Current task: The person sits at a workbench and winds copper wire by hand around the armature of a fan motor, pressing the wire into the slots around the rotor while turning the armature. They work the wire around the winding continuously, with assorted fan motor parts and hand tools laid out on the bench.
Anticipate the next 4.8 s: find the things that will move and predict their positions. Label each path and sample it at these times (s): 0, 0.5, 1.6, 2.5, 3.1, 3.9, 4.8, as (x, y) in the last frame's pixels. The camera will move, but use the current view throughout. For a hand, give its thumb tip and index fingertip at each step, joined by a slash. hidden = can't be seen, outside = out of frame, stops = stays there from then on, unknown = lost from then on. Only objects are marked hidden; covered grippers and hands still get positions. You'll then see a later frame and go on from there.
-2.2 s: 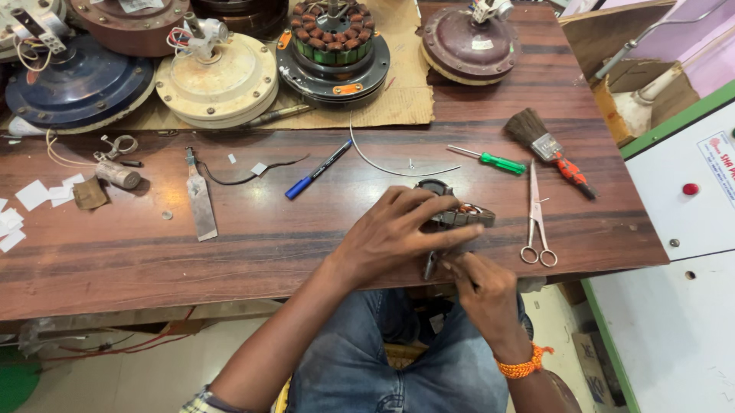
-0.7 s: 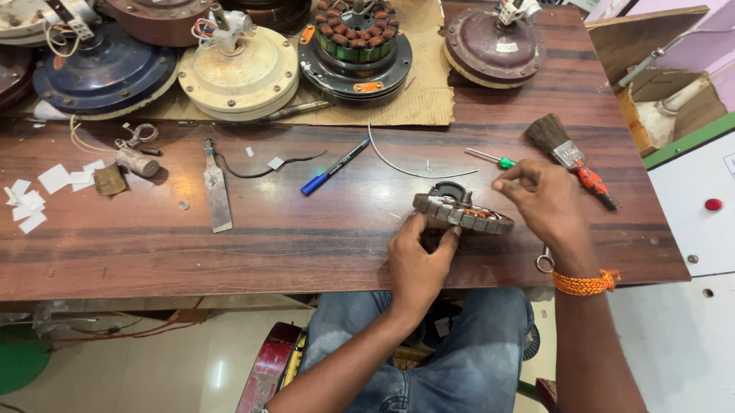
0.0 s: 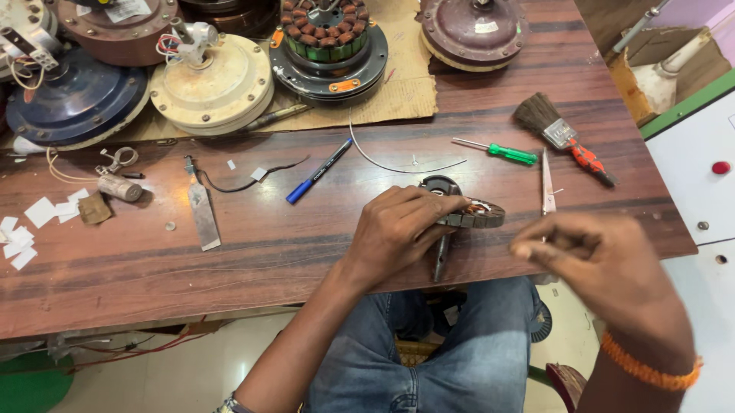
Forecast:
fan motor armature with shaft: (462, 215) (465, 214) (447, 202) (464, 215) (460, 210) (448, 206) (451, 204)
thin copper wire: (501, 239) hidden hidden (516, 227) (484, 244) (445, 265) (454, 188)
left hand: (450, 232)/(463, 198) (446, 234)/(474, 203) (448, 233)/(442, 232) (448, 225)/(468, 202) (442, 223)/(467, 173) (439, 265)/(450, 244) (444, 223)/(440, 228)
right hand: (523, 255)/(519, 251) (464, 265)/(464, 263) (460, 177)/(465, 171) (545, 240)/(540, 228) (469, 261)/(458, 252) (460, 279)/(460, 269) (461, 179)/(464, 174)

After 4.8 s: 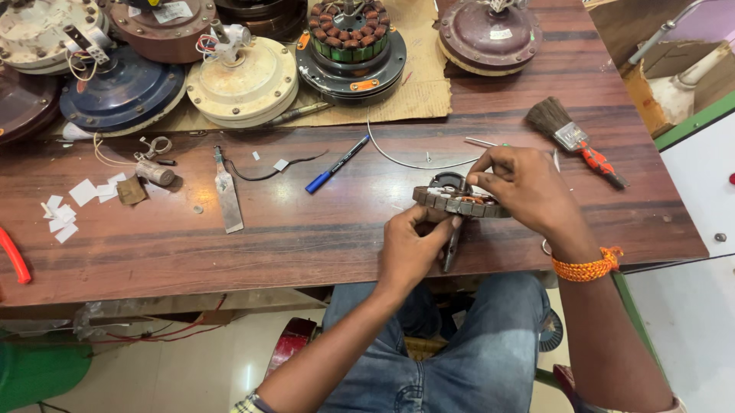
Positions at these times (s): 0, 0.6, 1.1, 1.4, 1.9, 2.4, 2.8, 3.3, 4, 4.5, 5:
thin copper wire: (465, 187) (504, 189) (487, 244) (479, 252) (467, 263) (471, 220) (475, 188) (512, 204) (486, 200) (482, 232) (484, 243)
left hand: (455, 220)/(450, 226) (469, 236)/(476, 209) (458, 221)/(472, 191) (455, 234)/(489, 202) (448, 250)/(455, 238) (454, 228)/(449, 233) (455, 216)/(452, 213) (455, 218)/(447, 215) (456, 225)/(471, 195) (461, 226)/(472, 193) (458, 240)/(483, 218)
right hand: (473, 178)/(476, 175) (518, 183)/(522, 181) (502, 256)/(500, 250) (474, 254)/(471, 251) (477, 275)/(482, 265) (471, 188)/(474, 181) (480, 178)/(483, 181) (537, 209)/(534, 205) (496, 196)/(498, 191) (493, 240)/(499, 230) (480, 251)/(479, 246)

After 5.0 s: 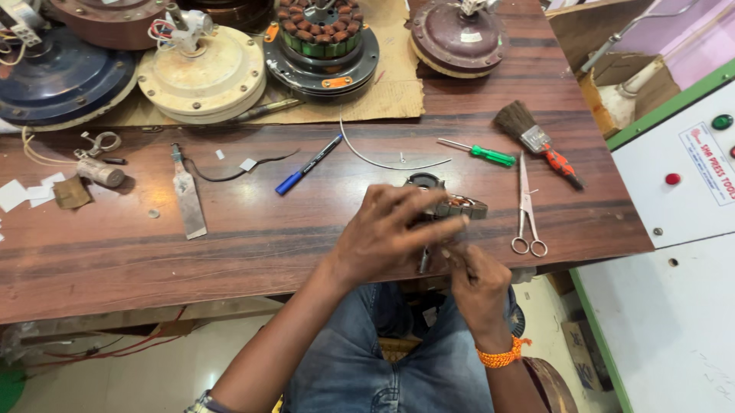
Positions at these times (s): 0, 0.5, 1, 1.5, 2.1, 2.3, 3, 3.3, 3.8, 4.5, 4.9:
fan motor armature with shaft: (448, 208) (438, 203) (432, 200) (445, 206) (449, 210) (450, 209) (449, 207) (436, 206) (427, 204) (428, 207) (437, 208)
thin copper wire: (456, 243) (457, 254) (468, 220) (478, 191) (466, 229) (465, 226) (459, 260) (457, 271) (452, 230) (448, 182) (464, 206)
left hand: (432, 240)/(457, 219) (422, 245)/(428, 236) (428, 227)/(427, 231) (440, 237)/(448, 214) (438, 222)/(456, 188) (437, 221)/(455, 187) (425, 260)/(451, 235) (429, 251)/(435, 240) (431, 233)/(425, 234) (419, 220)/(414, 223) (419, 222)/(438, 196)
right hand: (452, 250)/(451, 246) (477, 274)/(481, 265) (451, 180)/(455, 177) (492, 186)/(494, 187) (476, 235)/(478, 231) (479, 233)/(479, 228) (447, 263)/(446, 253) (470, 280)/(477, 274) (449, 185)/(452, 180) (456, 170)/(461, 168) (482, 211)/(480, 212)

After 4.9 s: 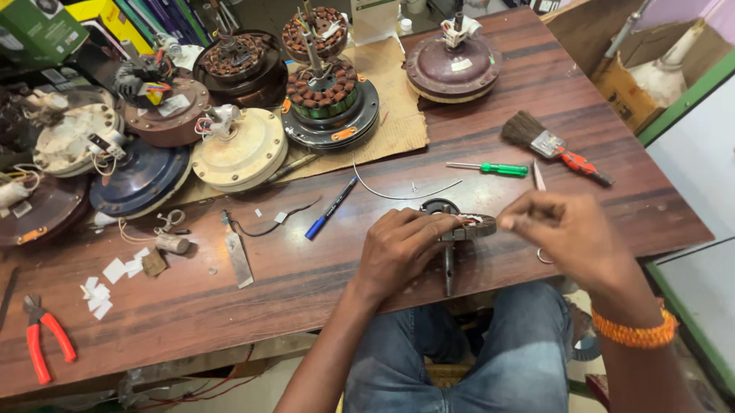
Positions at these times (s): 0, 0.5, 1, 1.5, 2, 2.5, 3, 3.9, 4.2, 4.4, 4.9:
thin copper wire: (488, 221) (483, 233) (477, 246) (470, 260) (459, 210) (509, 210) hidden hidden (480, 208) (500, 212) hidden
left hand: (444, 243)/(455, 217) (444, 247)/(453, 221) (439, 275)/(453, 257) (450, 267)/(448, 263) (453, 248)/(452, 247) (458, 254)/(464, 226) (456, 249)/(466, 219) (455, 259)/(450, 258) (451, 252)/(443, 245) (456, 253)/(463, 224) (454, 246)/(464, 222)
right hand: (507, 224)/(506, 225) (476, 279)/(471, 273) (469, 294)/(464, 282) (493, 272)/(493, 262) (466, 202)/(468, 197) (529, 202)/(531, 208) (490, 282)/(494, 276) (458, 215)/(464, 208) (484, 197)/(489, 198) (518, 208)/(519, 210) (487, 270)/(492, 263)

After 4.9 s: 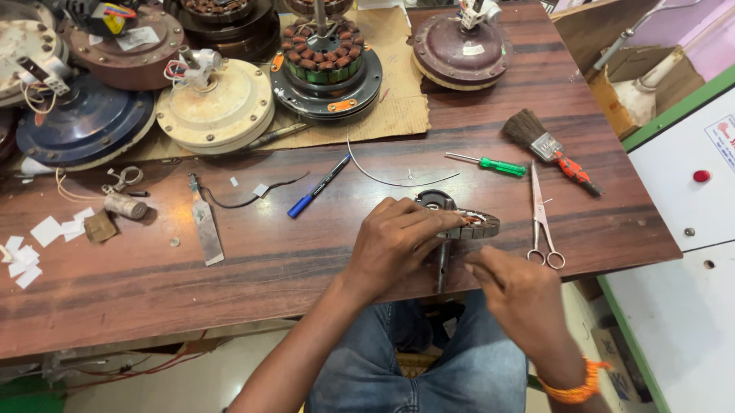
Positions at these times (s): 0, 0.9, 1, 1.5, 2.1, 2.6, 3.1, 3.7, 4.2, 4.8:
fan motor armature with shaft: (459, 225) (448, 221) (446, 219) (433, 214) (452, 217) (458, 222) (457, 221) (448, 217) (439, 216) (448, 217)
thin copper wire: hidden hidden hidden hidden (467, 205) (496, 210) (479, 242) (461, 277) (457, 245) (452, 203)
left hand: (442, 240)/(458, 218) (445, 274)/(460, 244) (441, 268)/(450, 245) (440, 247)/(438, 242) (452, 231)/(447, 227) (450, 236)/(462, 209) (448, 236)/(460, 208) (437, 262)/(443, 253) (436, 247)/(428, 241) (448, 248)/(440, 245)
right hand: (470, 267)/(475, 260) (456, 278)/(452, 269) (457, 291)/(456, 280) (454, 211)/(461, 204) (478, 200)/(480, 205) (516, 208)/(514, 208) (469, 249)/(470, 243) (475, 292)/(480, 272) (461, 213)/(462, 203) (461, 195)/(462, 193)

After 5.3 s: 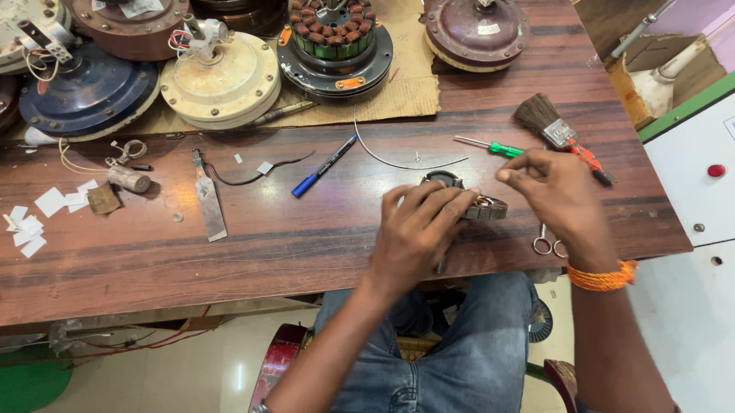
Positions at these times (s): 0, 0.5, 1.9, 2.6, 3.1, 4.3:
fan motor armature with shaft: (466, 206) (466, 207) (453, 204) (447, 201) (461, 204) (466, 209)
thin copper wire: (489, 185) (481, 233) (457, 253) (474, 212) (485, 186) hidden
left hand: (460, 228)/(470, 196) (458, 226)/(473, 197) (444, 250)/(451, 233) (446, 231)/(437, 228) (467, 234)/(470, 219) (455, 219)/(475, 194)
right hand: (501, 174)/(504, 172) (494, 246)/(498, 237) (468, 269)/(468, 257) (463, 174)/(465, 169) (497, 174)/(503, 173) (470, 252)/(473, 246)

